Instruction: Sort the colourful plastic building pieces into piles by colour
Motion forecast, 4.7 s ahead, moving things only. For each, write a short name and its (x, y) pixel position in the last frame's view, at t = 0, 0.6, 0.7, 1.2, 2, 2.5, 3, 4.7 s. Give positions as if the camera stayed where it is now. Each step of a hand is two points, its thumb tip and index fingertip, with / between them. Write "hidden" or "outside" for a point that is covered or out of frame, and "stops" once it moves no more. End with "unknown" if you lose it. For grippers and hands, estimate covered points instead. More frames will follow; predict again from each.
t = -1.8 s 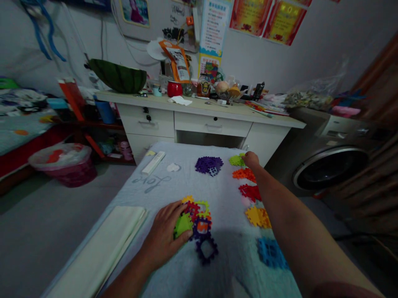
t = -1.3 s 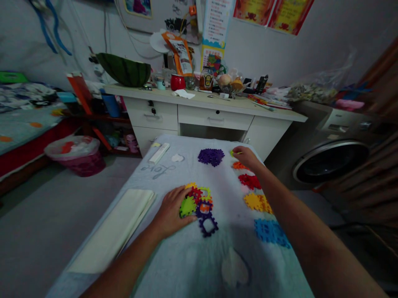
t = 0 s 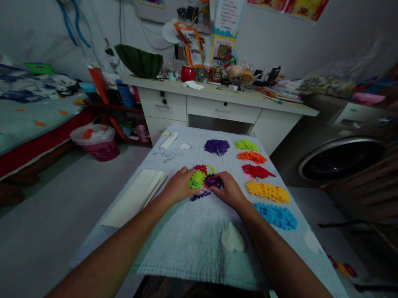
purple square frame piece: (213, 180) (211, 178) (213, 175) (220, 176) (218, 146) hidden hidden hidden
left hand: (201, 189)/(198, 172) (201, 171)/(203, 170) (201, 171)/(202, 170) (201, 173)/(202, 171) (201, 173)/(201, 171) (199, 172)/(200, 169) stops
right hand: (213, 187)/(213, 179) (216, 181)/(213, 179) (220, 177)/(217, 176) (221, 180)/(223, 170) (220, 148)/(220, 146) (218, 156)/(216, 153) (210, 176)/(207, 164) unknown

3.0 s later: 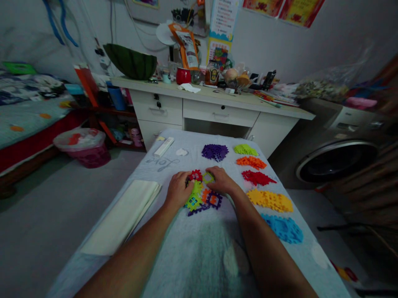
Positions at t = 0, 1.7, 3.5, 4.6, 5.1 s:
purple square frame piece: (214, 199) (214, 199) (214, 199) (222, 187) (220, 177)

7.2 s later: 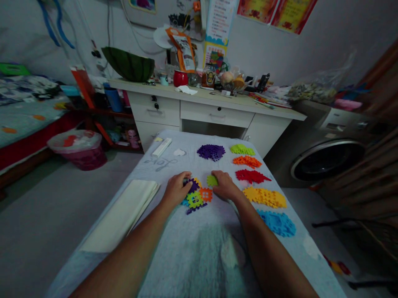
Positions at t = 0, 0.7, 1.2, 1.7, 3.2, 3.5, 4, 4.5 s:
solid lime green square piece: (212, 180) (244, 147) (244, 148) (244, 148) hidden hidden hidden hidden
solid purple square piece: (192, 185) (192, 185) (192, 185) (192, 185) (202, 171) (205, 175) (208, 157) (207, 149)
right hand: (216, 187)/(212, 173) (247, 149)/(249, 149) unknown

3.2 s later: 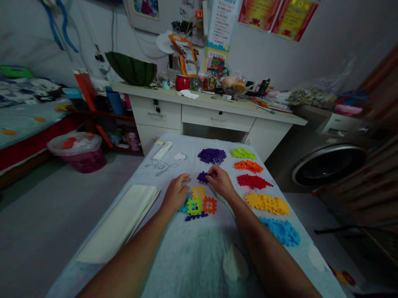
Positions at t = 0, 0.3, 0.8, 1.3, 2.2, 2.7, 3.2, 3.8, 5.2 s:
solid purple square piece: (203, 177) (207, 182) (210, 163) (210, 154) hidden hidden hidden hidden hidden
yellow square window piece: (198, 193) (198, 193) (198, 193) (198, 193) (203, 193) (210, 185) (216, 176) (246, 150) (255, 164)
left hand: (187, 185)/(190, 177) (189, 187)/(192, 179) (189, 188)/(192, 180) (189, 188)/(192, 180) (188, 189)/(193, 183) stops
right hand: (208, 178)/(208, 176) (210, 187)/(207, 180) (212, 169)/(211, 162) (209, 158)/(209, 153) (204, 194)/(202, 186) (211, 194)/(207, 181) (218, 182)/(217, 175) (246, 153)/(247, 152) (254, 171)/(251, 164)

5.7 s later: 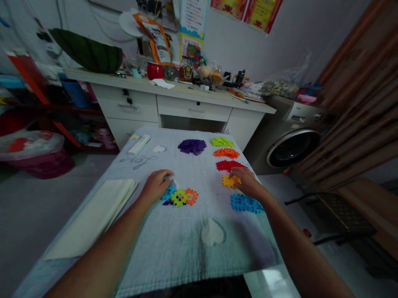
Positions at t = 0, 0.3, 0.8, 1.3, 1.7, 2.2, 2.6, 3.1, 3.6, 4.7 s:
orange square window piece: (192, 196) (192, 196) (194, 190) (199, 189) (201, 189) (227, 151) (226, 150) hidden hidden hidden
lime green square window piece: (180, 198) (180, 198) (185, 191) (183, 188) (180, 182) (179, 180) (179, 180) (179, 178) (193, 180) (221, 139)
left hand: (170, 179)/(173, 175) (168, 178)/(171, 174) (178, 194)/(179, 181) (181, 197)/(182, 183) (180, 189)/(180, 177) (178, 186)/(178, 174) (178, 186)/(178, 174) (180, 186)/(178, 174) (180, 183)/(179, 176) (171, 176)/(172, 174)
right hand: (236, 182)/(229, 178) (199, 198)/(196, 188) (195, 195)/(191, 193) (199, 190)/(199, 177) (201, 194)/(198, 183) (226, 154)/(225, 150) (225, 149)/(226, 145) (186, 185)/(179, 173) (192, 175)/(191, 170) (222, 140)/(224, 138)

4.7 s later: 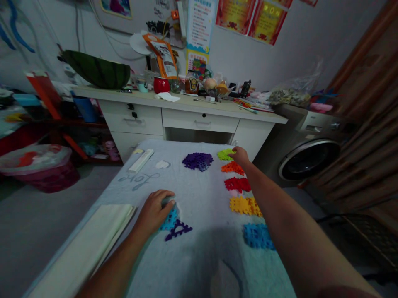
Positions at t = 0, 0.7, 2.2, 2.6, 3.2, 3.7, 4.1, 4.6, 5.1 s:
purple triangular piece: (178, 230) (178, 230) (197, 169) (200, 165) hidden hidden hidden hidden hidden
blue square building piece: (170, 219) (170, 219) (170, 219) (170, 219) (162, 225) (182, 217) (250, 226) (260, 246) hidden
left hand: (174, 201)/(175, 197) (173, 201)/(175, 197) (172, 207)/(175, 202) (172, 207)/(175, 201) (160, 195)/(165, 189) (164, 196)/(167, 190) (166, 197)/(168, 193) stops
right hand: (230, 155)/(232, 151) (230, 154)/(229, 150) (195, 174)/(197, 170) (199, 170)/(199, 164) (169, 235)/(166, 214) (188, 222)/(182, 207) (251, 231)/(243, 216) (253, 249)/(245, 229) (199, 232)/(196, 224)

